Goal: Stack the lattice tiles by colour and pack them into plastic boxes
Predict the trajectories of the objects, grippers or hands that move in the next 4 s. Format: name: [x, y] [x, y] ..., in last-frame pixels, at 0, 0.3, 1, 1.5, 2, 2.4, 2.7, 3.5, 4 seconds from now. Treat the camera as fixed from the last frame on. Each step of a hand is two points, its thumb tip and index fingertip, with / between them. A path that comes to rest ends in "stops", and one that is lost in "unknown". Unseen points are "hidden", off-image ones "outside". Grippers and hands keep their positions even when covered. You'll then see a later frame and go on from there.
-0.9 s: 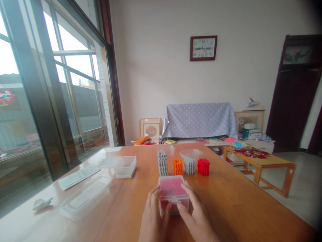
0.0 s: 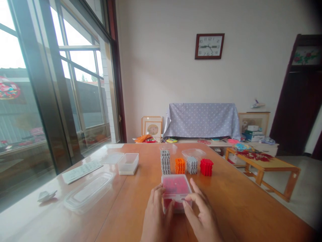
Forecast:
left hand: [169, 201]/[167, 191] [169, 202]/[167, 191] [169, 202]/[167, 192] [167, 203]/[167, 193] [169, 204]/[167, 193] [169, 202]/[168, 194] [170, 204]/[167, 191] [166, 199]/[161, 188] [167, 197]/[168, 198]
right hand: [187, 203]/[186, 204] [188, 203]/[186, 206] [187, 203]/[186, 208] [186, 202]/[186, 205] [189, 202]/[191, 191] [189, 202]/[190, 188] [191, 201]/[191, 189] [193, 197]/[193, 187] [192, 194]/[187, 188]

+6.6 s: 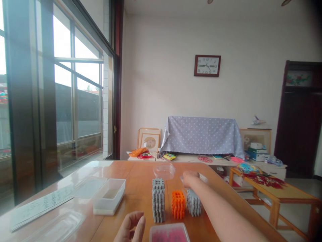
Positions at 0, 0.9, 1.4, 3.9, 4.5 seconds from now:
clear lidded box of red tiles: [170, 236] [170, 236] [170, 236] [170, 236] outside
clear rounded plastic container: [196, 179] [189, 170] [185, 164] [40, 235] [40, 235]

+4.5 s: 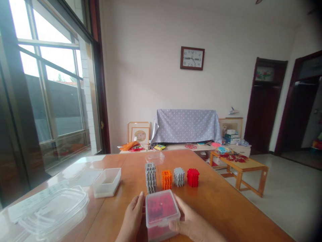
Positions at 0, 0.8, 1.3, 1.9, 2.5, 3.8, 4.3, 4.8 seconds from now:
clear lidded box of red tiles: [162, 214] [176, 210] [193, 207] [222, 197] [216, 196] stops
tall stack of grey lattice tiles: [151, 177] [151, 177] [151, 177] [151, 177] [151, 177] [150, 179] [149, 181] [146, 186]
left hand: [146, 192]/[149, 202] [161, 199]/[164, 206] [170, 211]/[173, 213] [169, 209]/[168, 209] [164, 208]/[164, 211] unknown
right hand: [173, 224]/[168, 195] [190, 230]/[187, 188] [173, 217]/[165, 199] [211, 202]/[198, 188] [189, 196]/[186, 186] [157, 175]/[150, 181] [154, 178]/[149, 183] [151, 184]/[146, 185]

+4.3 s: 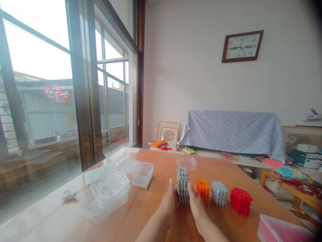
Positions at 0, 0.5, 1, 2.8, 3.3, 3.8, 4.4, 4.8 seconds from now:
tall stack of grey lattice tiles: [183, 185] [180, 190] [181, 202] [185, 211] stops
clear box with open hinged lid: [143, 175] [143, 175] [143, 175] [143, 175] [143, 175] [143, 174] [151, 197] [150, 211]
right hand: [189, 184]/[182, 186] [186, 190]/[179, 189] [191, 204]/[182, 202] [207, 210]/[194, 208] [207, 210]/[195, 210] unknown

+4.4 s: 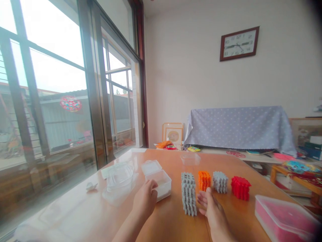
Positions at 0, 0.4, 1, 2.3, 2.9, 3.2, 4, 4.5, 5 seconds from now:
clear box with open hinged lid: [159, 185] [158, 194] [160, 195] [166, 199] [170, 202] stops
grey lattice tile: hidden hidden hidden hidden hidden hidden [191, 175] [167, 176] [166, 189]
left hand: [152, 193]/[156, 189] [144, 201]/[150, 197] [147, 202]/[151, 199] [158, 190]/[158, 181] [161, 189]/[157, 180] [173, 180]/[171, 171] [191, 184]/[193, 170] [166, 184]/[171, 174] [165, 199]/[171, 189]

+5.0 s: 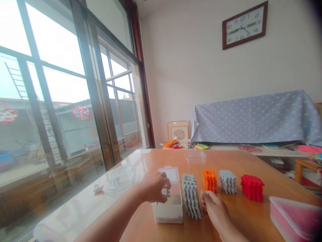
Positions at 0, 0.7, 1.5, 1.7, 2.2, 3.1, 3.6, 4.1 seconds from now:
grey lattice tile: [165, 190] [165, 200] [164, 199] [164, 199] [164, 199] [164, 199] [164, 199] hidden
grey lattice tile: hidden hidden hidden hidden hidden [187, 179] [169, 182] [165, 195]
left hand: [164, 201]/[170, 190] [163, 197]/[169, 200] unknown

